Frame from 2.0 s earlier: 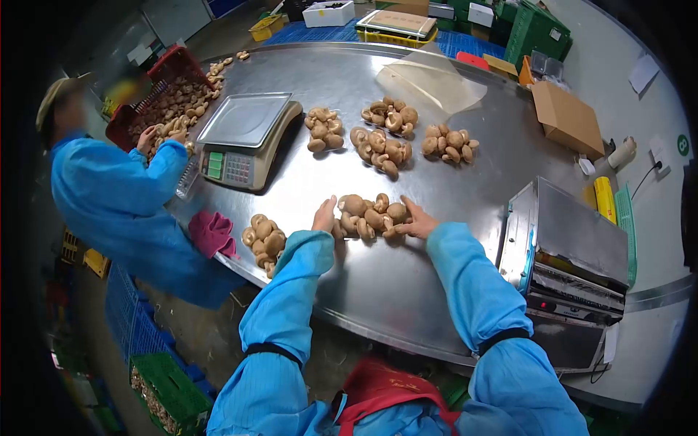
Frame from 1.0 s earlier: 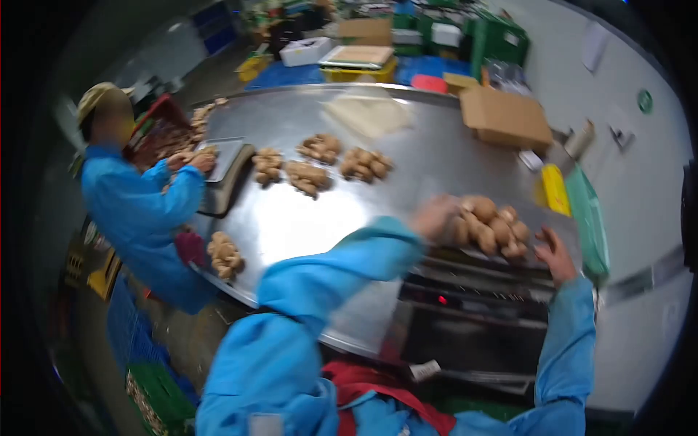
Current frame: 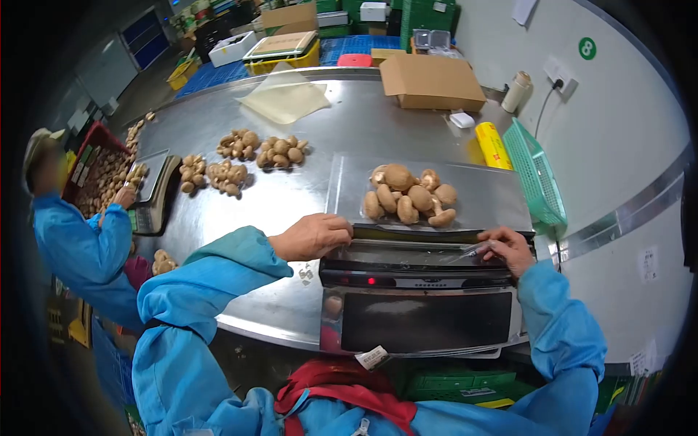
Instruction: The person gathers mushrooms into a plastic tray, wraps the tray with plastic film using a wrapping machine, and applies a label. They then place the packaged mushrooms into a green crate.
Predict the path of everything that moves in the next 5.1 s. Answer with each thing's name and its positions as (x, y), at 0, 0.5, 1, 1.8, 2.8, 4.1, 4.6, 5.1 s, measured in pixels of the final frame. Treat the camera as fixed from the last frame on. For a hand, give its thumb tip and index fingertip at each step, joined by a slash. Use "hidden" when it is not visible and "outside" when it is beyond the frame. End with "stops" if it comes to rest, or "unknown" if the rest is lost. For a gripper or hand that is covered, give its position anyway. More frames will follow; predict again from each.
clear tray of mushrooms: (410, 196) (410, 196) (409, 192) (403, 327) (375, 343) (326, 413) outside outside
sheet of clear plastic film: (420, 254) (433, 165) (409, 191) (403, 326) (377, 338) (327, 410) outside outside
left hand: (340, 246)/(347, 244) (305, 134)/(308, 127) (362, 179)/(376, 160) (348, 308)/(358, 310) (350, 316)/(343, 311) (309, 413)/(333, 396) outside outside/(410, 434)
right hand: (490, 243)/(490, 242) (557, 162)/(552, 150) (456, 188)/(446, 167) (468, 318)/(455, 319) (412, 357)/(408, 351) outside/(356, 428) outside outside

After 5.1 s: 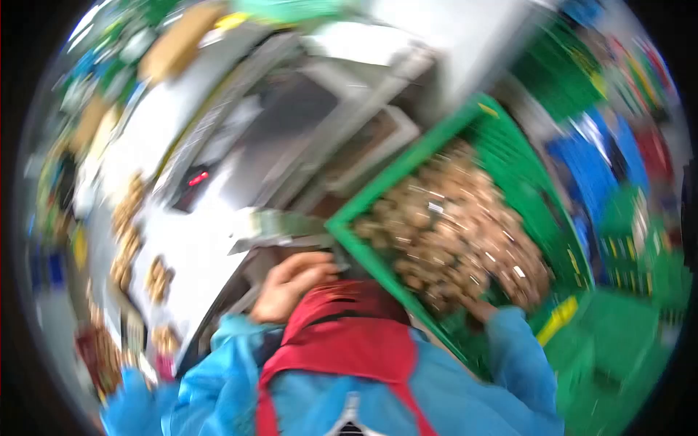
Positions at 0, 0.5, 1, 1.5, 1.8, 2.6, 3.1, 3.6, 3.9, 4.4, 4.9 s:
clear tray of mushrooms: (159, 279) (159, 279) (157, 280) (120, 192) (160, 119) (161, 109) (161, 109) (164, 112) (154, 127) (206, 173) (219, 218)
sheet of clear plastic film: hidden hidden hidden hidden hidden (189, 129) (133, 90) (184, 110) (182, 129) (224, 175) (232, 213)
left hand: (316, 270)/(326, 259) (147, 304)/(147, 300) (140, 292)/(146, 285) (100, 206)/(106, 196) (129, 128)/(142, 126) (151, 176)/(153, 172) (96, 131)/(93, 114) (156, 137)/(157, 125) (146, 152)/(159, 149) (184, 212)/(195, 206) (186, 227)/(189, 232)
right hand: (461, 299)/(464, 300) (190, 290)/(190, 282) (161, 276)/(152, 251) (123, 183)/(126, 155) (172, 98)/(178, 83) (221, 63)/(223, 64) (175, 26)/(153, 32) (200, 76)/(196, 75) (193, 75)/(194, 87) (265, 117)/(253, 134) (288, 170)/(288, 186)

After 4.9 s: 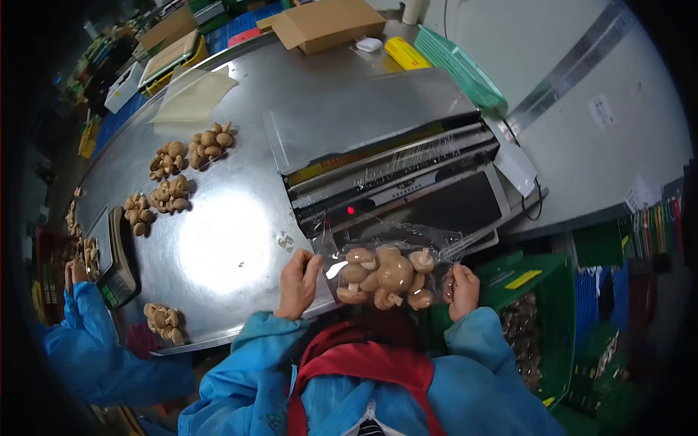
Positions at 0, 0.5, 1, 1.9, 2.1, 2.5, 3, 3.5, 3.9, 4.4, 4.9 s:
clear tray of mushrooms: (386, 276) (377, 307) (344, 402) (559, 401) (510, 408) (501, 390) stops
clear tray of mushrooms: (165, 322) (165, 322) (165, 322) (165, 322) (165, 322) (165, 322) (165, 322) (170, 318) (182, 303) (298, 133) (361, 113)
sheet of clear plastic film: (386, 270) (378, 302) (343, 400) (561, 402) (511, 408) (501, 390) stops
left hand: (320, 256)/(318, 261) (333, 279)/(335, 283) (333, 387)/(360, 366) (560, 382)/(563, 367) (547, 360)/(547, 354) (485, 338)/(481, 331) (197, 314)/(190, 308) (137, 307)/(147, 306) (148, 297)/(156, 294) (233, 134)/(249, 137) (289, 178)/(296, 155)
right hand: (457, 260)/(452, 272) (388, 312)/(376, 316) (414, 346)/(400, 312) (537, 405)/(547, 388) (511, 403)/(509, 399) (492, 391)/(493, 387) (446, 350)/(439, 346) (181, 331)/(192, 320) (188, 304)/(201, 281) (331, 107)/(328, 113) (447, 120)/(434, 110)

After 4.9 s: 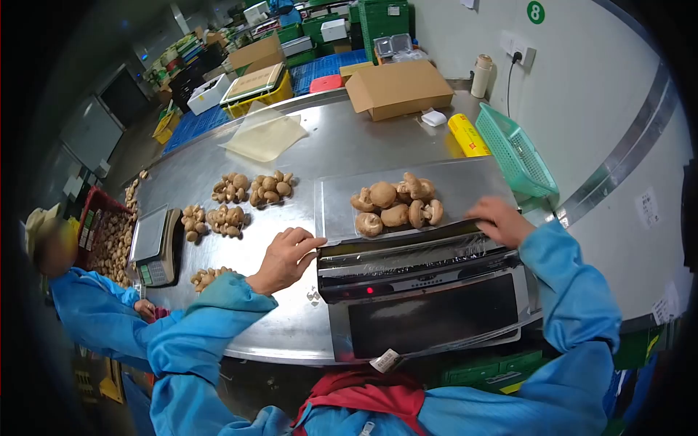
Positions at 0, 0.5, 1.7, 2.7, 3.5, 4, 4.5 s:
clear tray of mushrooms: (397, 205) (397, 205) (405, 227) (393, 337) (357, 419) outside outside
sheet of clear plastic film: (404, 254) (405, 252) (405, 226) (395, 333) (358, 415) outside outside
left hand: (316, 254)/(326, 238) (337, 256)/(341, 258) (356, 216)/(367, 220) (344, 314)/(343, 322) (354, 406)/(368, 394) outside/(405, 431) outside
right hand: (476, 224)/(465, 212) (476, 229)/(477, 228) (451, 199)/(443, 207) (457, 331)/(449, 339) (367, 404)/(361, 397) outside outside

